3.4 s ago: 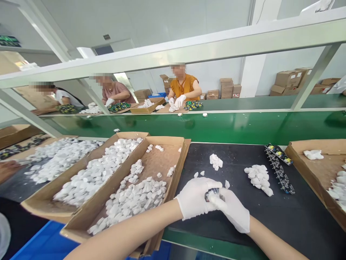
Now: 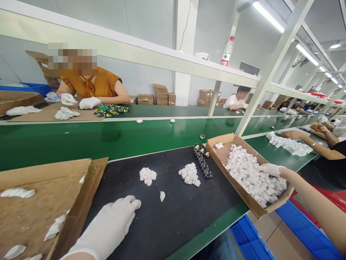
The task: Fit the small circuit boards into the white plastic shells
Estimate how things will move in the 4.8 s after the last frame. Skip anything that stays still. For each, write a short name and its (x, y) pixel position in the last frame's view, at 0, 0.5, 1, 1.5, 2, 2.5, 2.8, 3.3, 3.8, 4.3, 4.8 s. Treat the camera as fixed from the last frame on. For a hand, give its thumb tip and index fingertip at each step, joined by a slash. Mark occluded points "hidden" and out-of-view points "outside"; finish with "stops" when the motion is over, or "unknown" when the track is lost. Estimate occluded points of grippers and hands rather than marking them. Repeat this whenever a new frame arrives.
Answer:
white plastic shell: hidden hidden hidden (150, 195) (146, 204) (162, 181) (144, 207) (138, 225) (145, 220) stops
left hand: (128, 211)/(139, 206) (129, 211)/(138, 208) (135, 206)/(140, 208) (141, 205)/(142, 200) (150, 206)/(145, 203) (111, 185)/(112, 183) (123, 204)/(121, 205) (119, 200)/(118, 204) (123, 202)/(132, 193) (127, 199)/(131, 195) (125, 203)/(137, 197)

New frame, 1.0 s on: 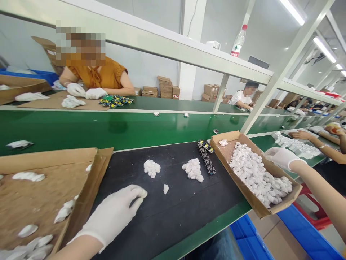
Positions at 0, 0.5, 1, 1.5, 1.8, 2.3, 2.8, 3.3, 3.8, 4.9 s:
white plastic shell: hidden (155, 188) (150, 196) (167, 175) (148, 198) (142, 216) (150, 211) stops
left hand: (140, 197)/(144, 200) (146, 197)/(147, 191) (155, 198)/(150, 195) (118, 175)/(119, 173) (129, 194)/(126, 195) (124, 190)/(123, 194) (128, 192)/(137, 184) (133, 189)/(136, 186) (131, 193)/(142, 188) (129, 191)/(144, 184)
right hand: (269, 156)/(266, 156) (157, 189)/(153, 184) (142, 201)/(147, 205) (168, 171)/(164, 180) (150, 205)/(141, 194) (152, 216)/(144, 222) (165, 186)/(161, 188) (160, 188)/(155, 187) (152, 178)/(150, 175) (207, 146)/(208, 142)

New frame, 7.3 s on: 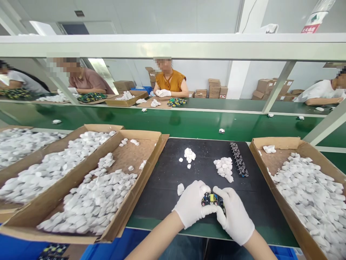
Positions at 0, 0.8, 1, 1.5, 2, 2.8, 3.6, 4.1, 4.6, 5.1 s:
short circuit board strip: (213, 199) (207, 207) (206, 209) (209, 208) (209, 207) (209, 220) hidden hidden hidden hidden
long circuit board strip: (239, 160) (239, 160) (239, 160) (239, 160) (239, 160) (239, 160) (239, 160) (239, 160) (245, 160) (234, 234)
small circuit board: hidden hidden hidden hidden hidden hidden (201, 198) (207, 187) stops
small circuit board: hidden hidden hidden hidden hidden hidden (209, 222) (220, 199) stops
left hand: (218, 208)/(209, 196) (207, 215)/(207, 203) (207, 216)/(207, 202) (211, 218)/(211, 202) (207, 217)/(208, 190) (211, 233)/(201, 215) (205, 204)/(208, 193) (206, 194)/(208, 174) (199, 191)/(206, 182) (213, 233)/(203, 206)
right hand: (217, 204)/(215, 189) (204, 215)/(206, 197) (207, 214)/(204, 197) (212, 214)/(211, 197) (210, 213)/(208, 195) (203, 235)/(210, 216) (204, 226)/(204, 210) (226, 188)/(226, 175) (250, 162)/(247, 159) (241, 220)/(229, 225)

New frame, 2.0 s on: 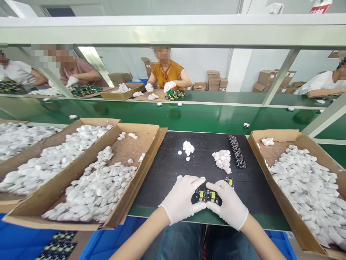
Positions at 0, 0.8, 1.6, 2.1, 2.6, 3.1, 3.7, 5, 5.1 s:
short circuit board strip: (207, 196) (207, 207) hidden hidden hidden hidden hidden hidden hidden
long circuit board strip: (237, 152) (237, 152) (237, 152) (237, 152) (244, 151) (231, 219) (221, 212) (213, 214) (213, 215)
small circuit board: hidden hidden (200, 188) (206, 178) stops
small circuit board: hidden hidden (207, 209) (219, 189) stops
left hand: (206, 205)/(206, 181) (209, 219)/(200, 203) (203, 193)/(206, 183) (205, 184)/(206, 166) (198, 181)/(204, 173) (211, 219)/(201, 195) (205, 219)/(200, 200) (210, 234)/(200, 207) (208, 236)/(199, 208)
right hand: (209, 202)/(206, 185) (202, 221)/(209, 205) (202, 213)/(203, 199) (224, 178)/(225, 166) (249, 154)/(246, 151) (238, 207)/(227, 212) (230, 200)/(225, 203) (206, 219)/(211, 203) (206, 220)/(211, 204)

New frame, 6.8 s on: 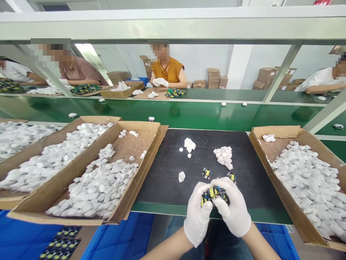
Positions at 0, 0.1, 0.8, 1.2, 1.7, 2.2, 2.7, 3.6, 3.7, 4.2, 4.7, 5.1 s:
circuit board strip section: hidden hidden hidden (226, 188) (213, 201) (222, 202) (222, 207) (227, 188) (226, 190) (229, 198) (219, 215) (216, 218)
left hand: (210, 202)/(214, 189) (209, 200)/(214, 188) (202, 180)/(203, 168) (205, 192)/(213, 182) (204, 216)/(218, 200) (219, 214)/(220, 192) (221, 217)/(213, 202) (207, 187)/(209, 172) (206, 187)/(209, 172) (218, 207)/(221, 194) (218, 231)/(214, 205) (212, 229)/(215, 207)
right hand: (215, 196)/(212, 185) (216, 193)/(212, 183) (217, 182)/(218, 170) (218, 188)/(224, 165) (204, 204)/(211, 176) (221, 210)/(222, 187) (215, 215)/(220, 195) (220, 191)/(225, 178) (220, 191)/(224, 177) (228, 203)/(230, 190) (215, 223)/(216, 202) (218, 230)/(215, 207)

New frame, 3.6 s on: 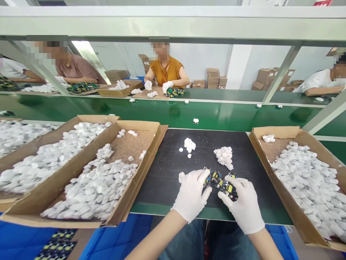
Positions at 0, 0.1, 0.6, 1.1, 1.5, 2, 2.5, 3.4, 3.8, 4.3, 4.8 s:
white plastic shell: (181, 177) (181, 177) (181, 177) (181, 177) (181, 177) (181, 177) (181, 177) (181, 177) (181, 177) (178, 174) (189, 156)
circuit board strip section: (228, 188) (226, 191) (230, 199) (220, 216) (218, 219) hidden hidden hidden hidden hidden hidden
small circuit board: hidden hidden hidden hidden hidden (237, 205) (230, 205) (211, 225) (171, 137) (182, 151) (177, 156)
left hand: (208, 188)/(209, 173) (206, 187)/(210, 172) (219, 209)/(222, 195) (220, 233)/(214, 207) (214, 232)/(217, 209) (220, 200)/(223, 184) (212, 199)/(215, 179) (214, 225)/(226, 219) (168, 142)/(173, 131) (181, 159)/(185, 144) (179, 163)/(175, 154)
right hand: (221, 192)/(225, 179) (221, 192)/(224, 178) (229, 204)/(231, 191) (216, 225)/(217, 203) (220, 232)/(217, 208) (229, 206)/(232, 191) (224, 206)/(227, 191) (204, 233)/(205, 202) (190, 183)/(187, 170) (180, 178)/(180, 178) (193, 153)/(190, 159)

